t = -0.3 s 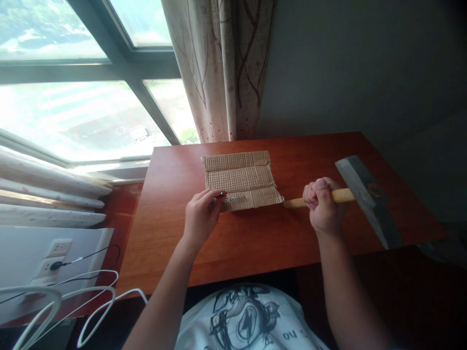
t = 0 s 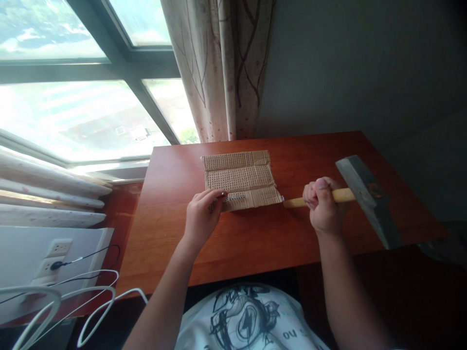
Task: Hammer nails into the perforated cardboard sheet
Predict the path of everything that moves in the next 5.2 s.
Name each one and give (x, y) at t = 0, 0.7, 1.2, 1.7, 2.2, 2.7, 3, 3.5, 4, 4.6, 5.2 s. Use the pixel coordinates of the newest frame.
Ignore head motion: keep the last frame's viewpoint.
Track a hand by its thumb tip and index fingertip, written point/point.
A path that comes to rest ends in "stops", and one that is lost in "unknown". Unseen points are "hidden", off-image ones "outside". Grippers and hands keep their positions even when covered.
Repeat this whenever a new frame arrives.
wooden-handled hammer: (345, 195) (345, 195) (344, 196) (344, 196) (344, 195) (317, 188) (268, 190) (260, 198) stops
right hand: (319, 180)/(316, 200) (319, 180)/(316, 200) (318, 180)/(316, 200) (317, 180)/(316, 200) (317, 180)/(315, 199) (294, 183)/(296, 196) (263, 197)/(270, 202) (241, 196)/(252, 199) stops

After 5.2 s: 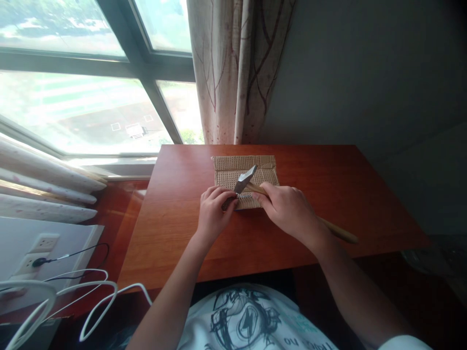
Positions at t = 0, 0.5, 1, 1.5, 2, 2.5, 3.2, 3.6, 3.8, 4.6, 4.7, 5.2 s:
wooden-handled hammer: (273, 196) (269, 199) (268, 200) (270, 200) (268, 203) (271, 201) (299, 191) (313, 199) (304, 201) (287, 198) stops
left hand: (235, 200)/(236, 198) (235, 203)/(234, 192) (235, 203)/(234, 192) (236, 203)/(233, 191) (234, 203)/(233, 190) (235, 203)/(234, 191) (235, 202)/(234, 191) (235, 202)/(234, 190) (235, 202)/(234, 190) (235, 202)/(234, 191) (236, 202)/(234, 191) (223, 199)/(222, 188)
right hand: (255, 194)/(263, 199) (252, 196)/(260, 202) (252, 198)/(259, 202) (254, 197)/(262, 202) (252, 201)/(258, 205) (256, 201)/(263, 206) (290, 184)/(288, 191) (306, 185)/(307, 179) (296, 185)/(298, 180) (281, 182)/(285, 178) (281, 182)/(284, 178) (290, 179)/(284, 177)

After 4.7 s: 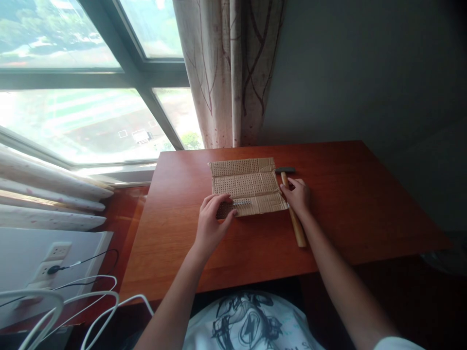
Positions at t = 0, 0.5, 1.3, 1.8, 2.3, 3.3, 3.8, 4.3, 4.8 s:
perforated cardboard sheet: (245, 186) (245, 186) (246, 187) (284, 177) (322, 166) (323, 172) (320, 167) stops
left hand: (234, 210)/(232, 198) (220, 208)/(218, 197) (223, 205)/(226, 197) (261, 199)/(261, 189) (302, 184)/(300, 179) (307, 191)/(303, 184) (306, 186)/(300, 181) (300, 186)/(296, 177) (254, 220)/(257, 206)
right hand: (282, 184)/(286, 180) (291, 182)/(285, 180) (270, 207)/(260, 204) (303, 202)/(293, 198) (339, 186)/(331, 182) (340, 191)/(334, 186) (337, 184)/(330, 180) (345, 188)/(334, 187) (262, 216)/(255, 215)

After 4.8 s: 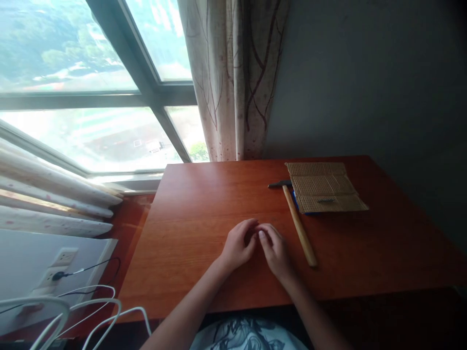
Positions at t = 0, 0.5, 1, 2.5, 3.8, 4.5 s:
right hand: (262, 233)/(256, 232) (251, 233)/(252, 246) stops

